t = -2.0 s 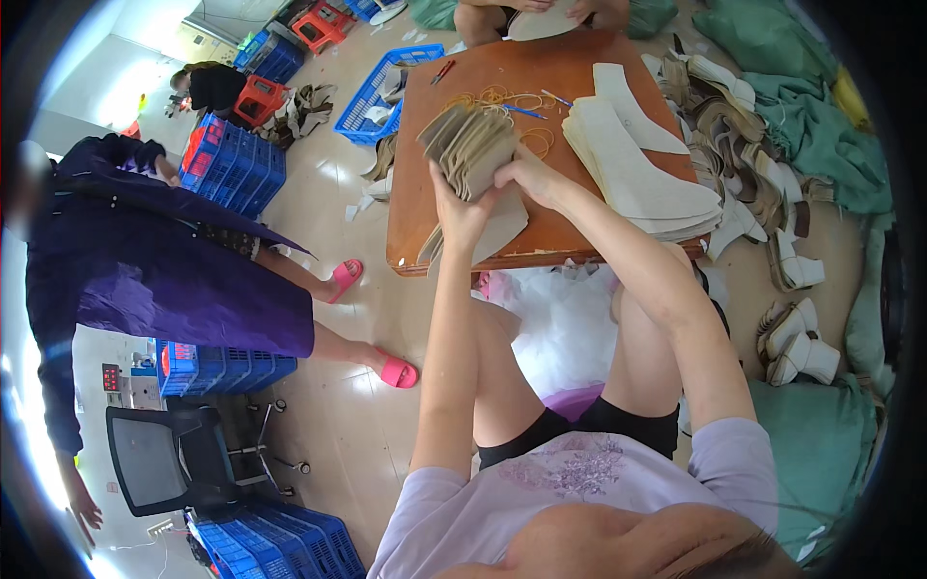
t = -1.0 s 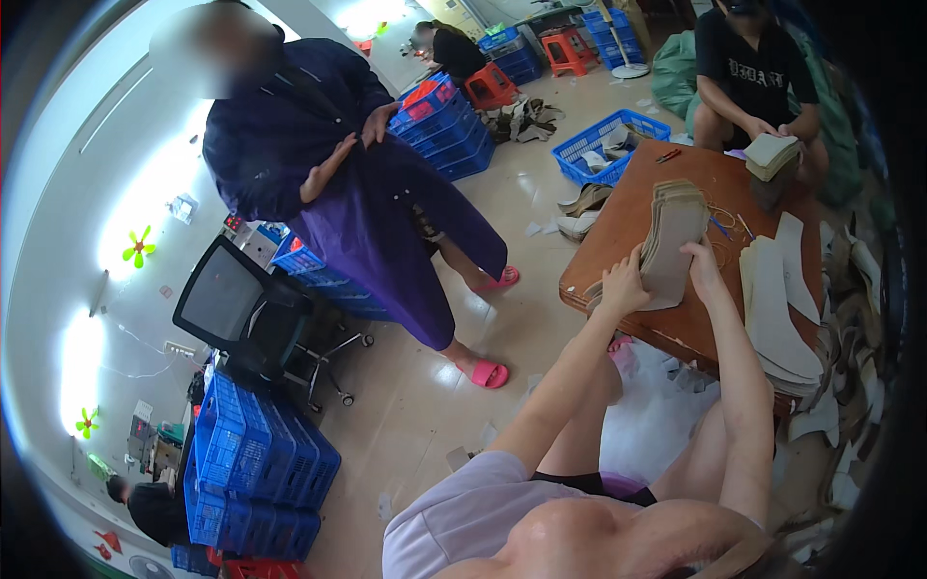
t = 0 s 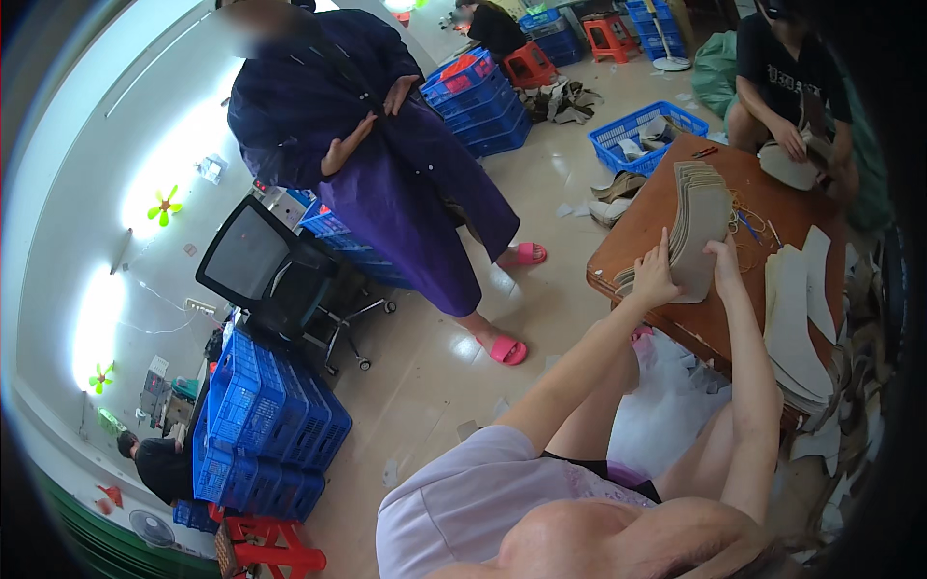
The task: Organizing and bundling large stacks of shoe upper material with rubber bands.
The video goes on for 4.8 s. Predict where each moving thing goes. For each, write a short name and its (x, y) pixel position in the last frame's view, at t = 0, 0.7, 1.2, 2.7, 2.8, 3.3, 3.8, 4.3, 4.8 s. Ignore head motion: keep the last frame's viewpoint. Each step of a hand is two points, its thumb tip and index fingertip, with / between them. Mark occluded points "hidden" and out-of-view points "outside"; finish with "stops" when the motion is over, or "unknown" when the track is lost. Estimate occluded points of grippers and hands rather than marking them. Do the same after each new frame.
left hand: (680, 294)/(659, 228) (680, 290)/(655, 229) (679, 288)/(657, 229) (680, 287)/(663, 233) (680, 287)/(661, 232) (682, 286)/(658, 224) (655, 301)/(653, 259) (660, 296)/(653, 247) (672, 286)/(654, 249)

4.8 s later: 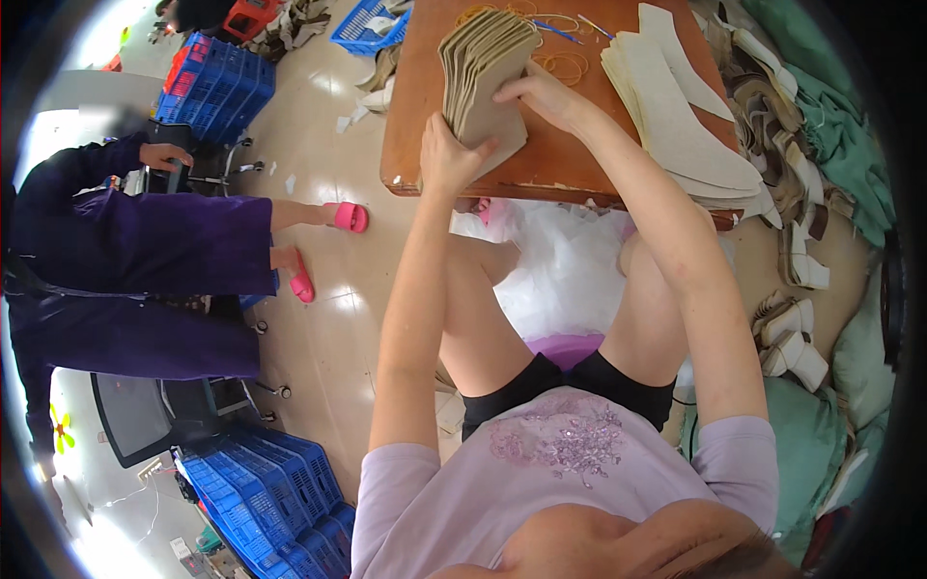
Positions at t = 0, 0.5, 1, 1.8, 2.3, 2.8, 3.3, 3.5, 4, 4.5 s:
smaller stack of beige shoe upper pieces: (485, 83) (503, 92) (473, 130) (462, 121) (470, 126) stops
larger stack of beige shoe upper pieces: (671, 127) (671, 127) (671, 127) (671, 127) (671, 127) (670, 129) (669, 143) (658, 148) (605, 112) (573, 87)
left hand: (494, 143)/(449, 115) (487, 131)/(447, 110) (485, 135)/(466, 134) (495, 184)/(435, 113) (504, 181)/(443, 110) (634, 163)/(608, 127) (649, 162)/(629, 152) (635, 147)/(615, 141) (550, 107)/(535, 70) (570, 115)/(528, 67)
right hand: (497, 97)/(482, 66) (487, 110)/(477, 81) (474, 123)/(491, 103) (509, 160)/(486, 112) (531, 140)/(511, 93) (664, 131)/(688, 118) (650, 154)/(661, 145) (639, 148)/(647, 137) (591, 138)/(591, 75) (591, 141)/(595, 74)

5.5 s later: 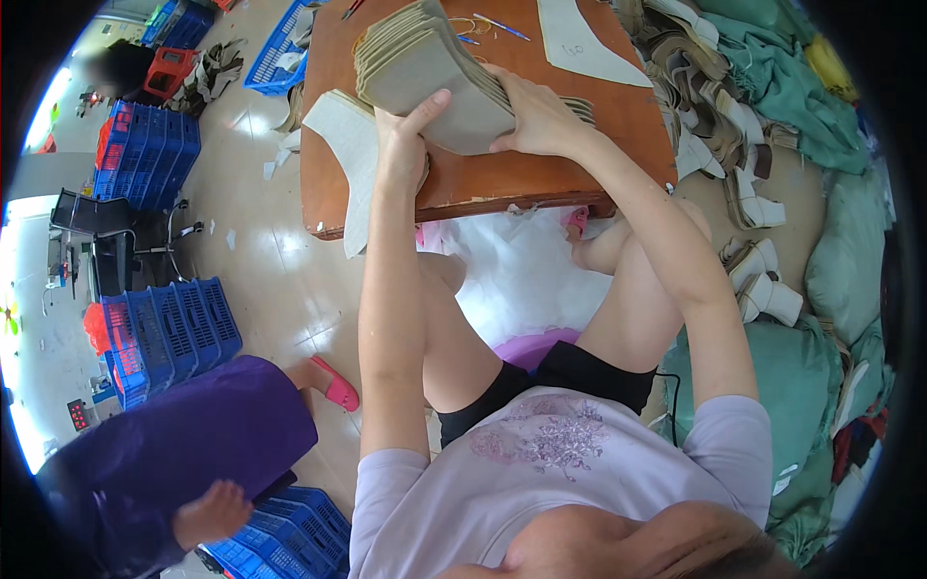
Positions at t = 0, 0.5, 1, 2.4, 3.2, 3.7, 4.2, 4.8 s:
smaller stack of beige shoe upper pieces: (355, 152) (355, 152) (355, 152) (379, 146) (325, 429) (336, 421) (348, 432) (354, 437)
larger stack of beige shoe upper pieces: (449, 90) (460, 96) (463, 139) (464, 114) (363, 220) (337, 399) (344, 413) (349, 418)
left hand: (448, 92)/(421, 58) (477, 105)/(449, 73) (461, 105)/(413, 91) (395, 139)/(385, 136) (309, 414)/(297, 395) (337, 407)/(337, 399) (338, 399)/(338, 382) (354, 423)/(354, 406)
right hand: (497, 137)/(483, 68) (492, 135)/(492, 75) (476, 172)/(471, 100) (457, 113)/(473, 61) (395, 146)/(365, 175) (348, 358)/(340, 358) (355, 411)/(332, 380) (376, 424)/(351, 395)

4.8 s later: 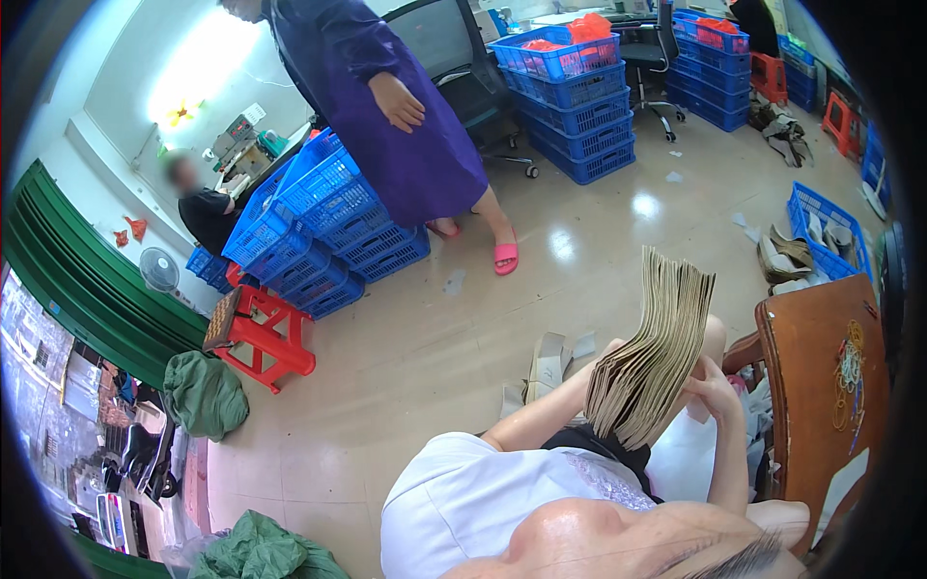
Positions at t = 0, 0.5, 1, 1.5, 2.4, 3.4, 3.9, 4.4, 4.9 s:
smaller stack of beige shoe upper pieces: (642, 347) (636, 352) (642, 355) (669, 360) (670, 359) (686, 359) stops
larger stack of beige shoe upper pieces: (676, 350) (671, 354) (672, 358) (695, 366) (696, 367) (708, 371) stops
left hand: (632, 341)/(649, 343) (646, 352)/(662, 354) (644, 347)/(662, 351) (648, 355)/(673, 365) (651, 348)/(674, 357) (670, 355)/(687, 355) (673, 357)/(686, 358) (675, 359)/(687, 359) (683, 354)/(693, 355)
right hand: (680, 378)/(679, 348) (683, 388)/(687, 335) (689, 384)/(686, 353) (697, 397)/(694, 370) (701, 387)/(697, 355) (721, 382)/(720, 341) (725, 383)/(723, 343) (725, 374)/(726, 347) (723, 368)/(724, 335)

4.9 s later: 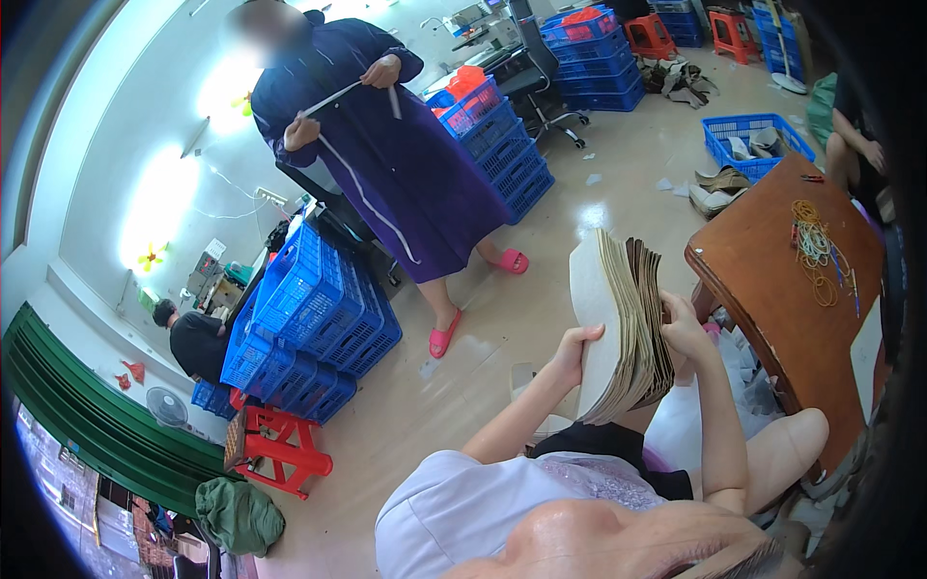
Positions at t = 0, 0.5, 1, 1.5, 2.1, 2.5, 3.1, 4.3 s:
smaller stack of beige shoe upper pieces: (608, 327) (661, 269) (772, 227) (792, 267) (795, 276) (795, 278) (764, 291) (736, 304)
larger stack of beige shoe upper pieces: (645, 327) (701, 272) (781, 178) (797, 233) (798, 236) (798, 237) (760, 312) (730, 324)
single marked shoe upper piece: (866, 352) (866, 352) (866, 352) (866, 352) (866, 352) (866, 352) (866, 352) (788, 282)
left hand: (598, 329)/(620, 325) (670, 308)/(671, 262) (748, 272)/(752, 188) (768, 296)/(778, 219) (777, 303)/(777, 215) (759, 298)/(768, 223) (774, 286)/(765, 300) (763, 267)/(755, 278)
right hand: (660, 323)/(648, 294) (723, 246)/(690, 246) (773, 251)/(784, 209) (785, 289)/(794, 261) (787, 290)/(793, 263) (792, 286)/(800, 260) (778, 266)/(783, 279) (792, 286)/(793, 285)

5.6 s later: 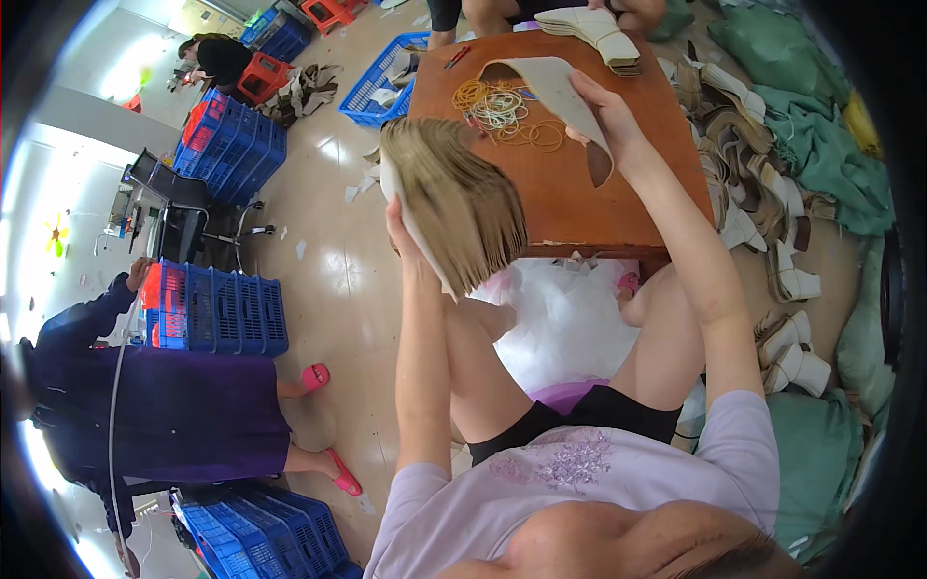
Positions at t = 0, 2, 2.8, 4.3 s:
smaller stack of beige shoe upper pieces: (449, 206) (535, 181) (527, 175) (500, 213)
larger stack of beige shoe upper pieces: (475, 203) (520, 142) (507, 131) (507, 229)
left hand: (397, 193)/(425, 169) (533, 217)/(489, 141) (526, 215)/(470, 145) (492, 190)/(499, 197)
right hand: (578, 73)/(557, 79) (627, 287)/(603, 234) (518, 182)/(515, 141) (563, 153)/(563, 147)

